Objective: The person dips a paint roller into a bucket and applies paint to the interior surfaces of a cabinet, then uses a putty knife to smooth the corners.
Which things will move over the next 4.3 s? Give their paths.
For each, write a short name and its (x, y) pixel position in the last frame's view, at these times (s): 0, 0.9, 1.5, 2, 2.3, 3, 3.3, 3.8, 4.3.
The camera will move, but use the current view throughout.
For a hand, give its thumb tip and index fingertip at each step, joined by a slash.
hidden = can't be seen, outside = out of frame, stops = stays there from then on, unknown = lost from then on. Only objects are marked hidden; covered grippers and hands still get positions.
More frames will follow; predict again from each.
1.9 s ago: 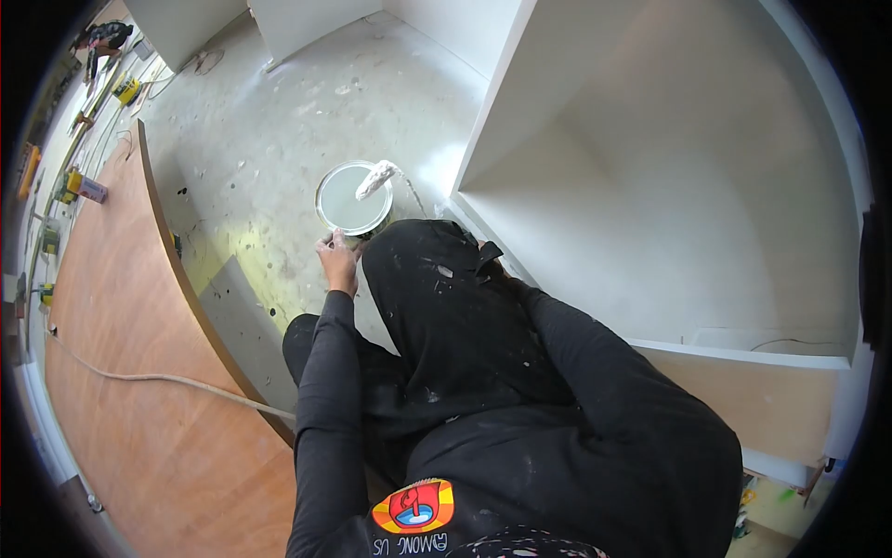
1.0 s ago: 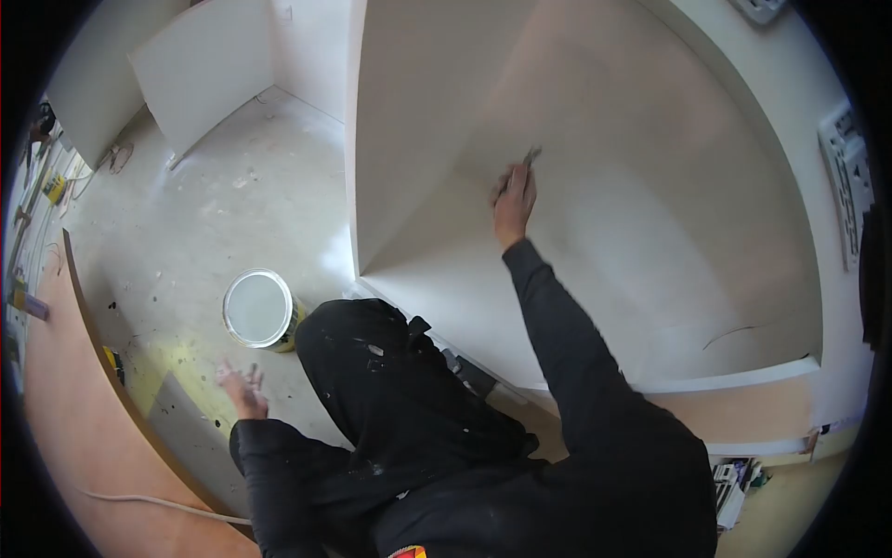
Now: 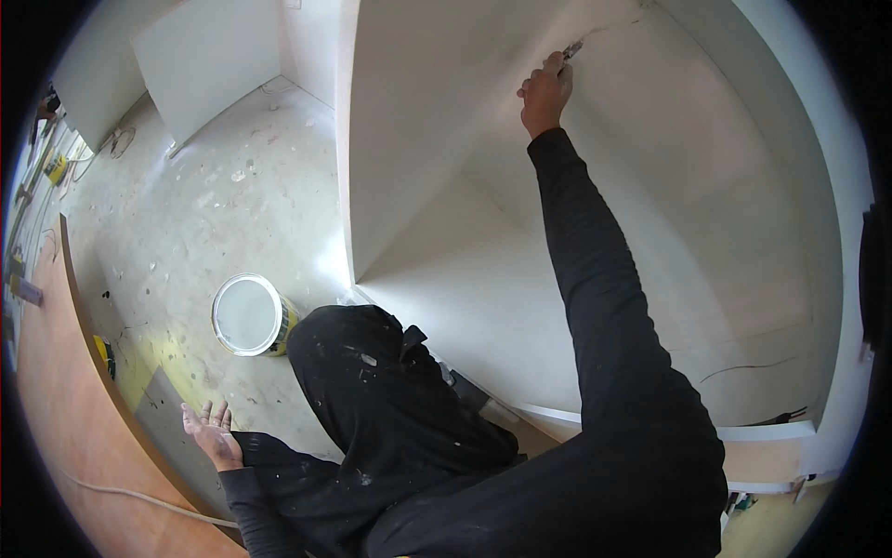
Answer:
small paint roller with wire frame: (587, 38) (506, 168) (536, 111) (586, 38) (511, 193) (568, 163) (638, 107) (564, 189) (545, 195)
right hand: (556, 57)/(545, 69) (488, 183)/(480, 191) (510, 133)/(497, 142) (552, 63)/(538, 73) (495, 201)/(485, 208) (552, 170)/(539, 181) (606, 129)/(593, 142) (546, 202)/(533, 210) (531, 206)/(519, 211)

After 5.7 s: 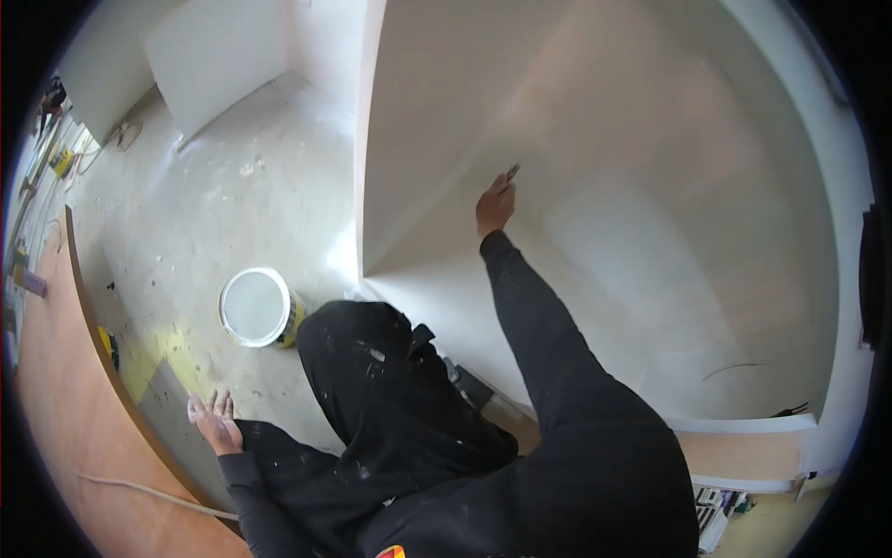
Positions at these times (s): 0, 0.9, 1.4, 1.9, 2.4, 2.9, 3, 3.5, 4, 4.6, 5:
small paint roller with wire frame: (521, 162) (601, 190) (678, 138) (593, 237) (608, 247) (657, 214) (603, 244) (689, 144) (523, 270) (310, 265) (253, 314)
left hand: (190, 393)/(193, 393) (191, 391)/(194, 390) (218, 385)/(214, 374) (217, 380)/(219, 373) (215, 379)/(217, 373) (215, 376)/(217, 370) (215, 375)/(218, 370) (215, 377)/(217, 372) (215, 383)/(216, 377) (224, 393)/(214, 377) (223, 405)/(213, 386)
right hand: (504, 172)/(498, 182) (581, 201)/(571, 204) (655, 150)/(636, 161) (581, 244)/(565, 256) (597, 253)/(582, 263) (635, 228)/(618, 226) (591, 255)/(576, 256) (666, 156)/(647, 167) (506, 293)/(493, 303) (397, 314)/(402, 297) (314, 302)/(304, 291)

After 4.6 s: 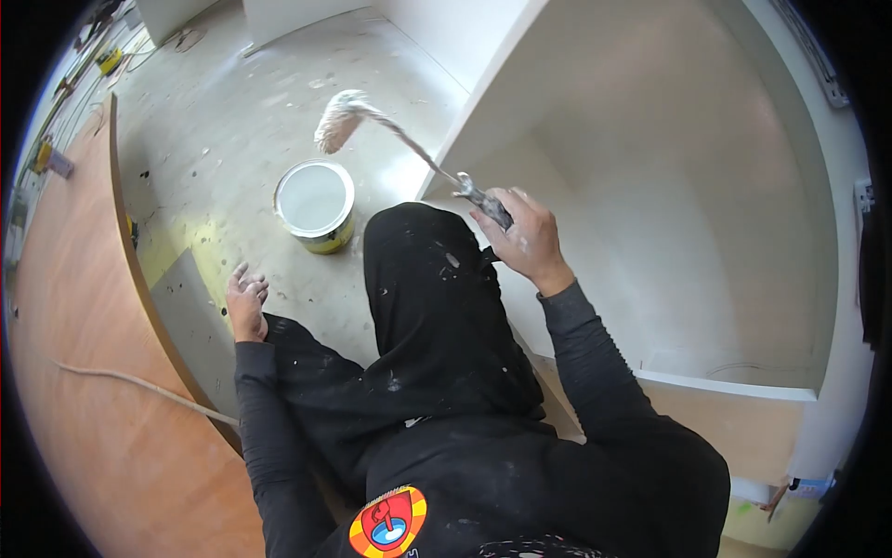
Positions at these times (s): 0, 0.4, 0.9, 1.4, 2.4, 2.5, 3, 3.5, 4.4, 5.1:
small paint roller with wire frame: (415, 148) (336, 185) (316, 201) (304, 196) (313, 195) (320, 204) (309, 195) (307, 196) (312, 209) (330, 208)
left hand: (256, 281)/(248, 264) (252, 293)/(246, 273) (250, 294)/(243, 279) (209, 311)/(198, 309) (245, 351)/(242, 356) (246, 350)/(244, 354) (246, 348)/(247, 351) (247, 348)/(246, 351) (258, 348)/(255, 348) (259, 349)/(258, 350)
right hand: (487, 209)/(494, 196) (409, 182)/(400, 171) (330, 192)/(336, 193) (315, 177)/(315, 174) (321, 186)/(326, 186) (325, 191)/(328, 189) (326, 172)/(328, 168) (318, 170)/(324, 165) (329, 195)/(331, 191) (342, 195)/(340, 175)

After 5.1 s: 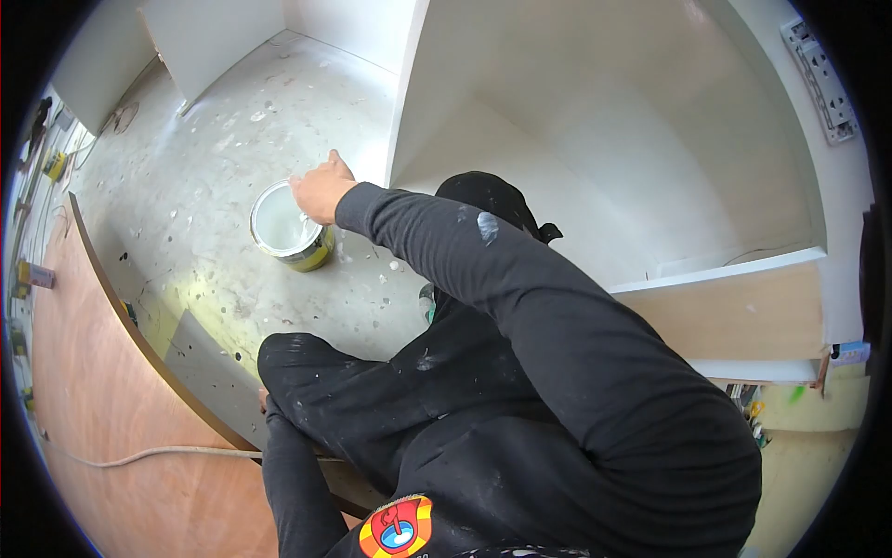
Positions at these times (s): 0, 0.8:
right hand: (313, 204)/(306, 187) (323, 187)/(329, 183)

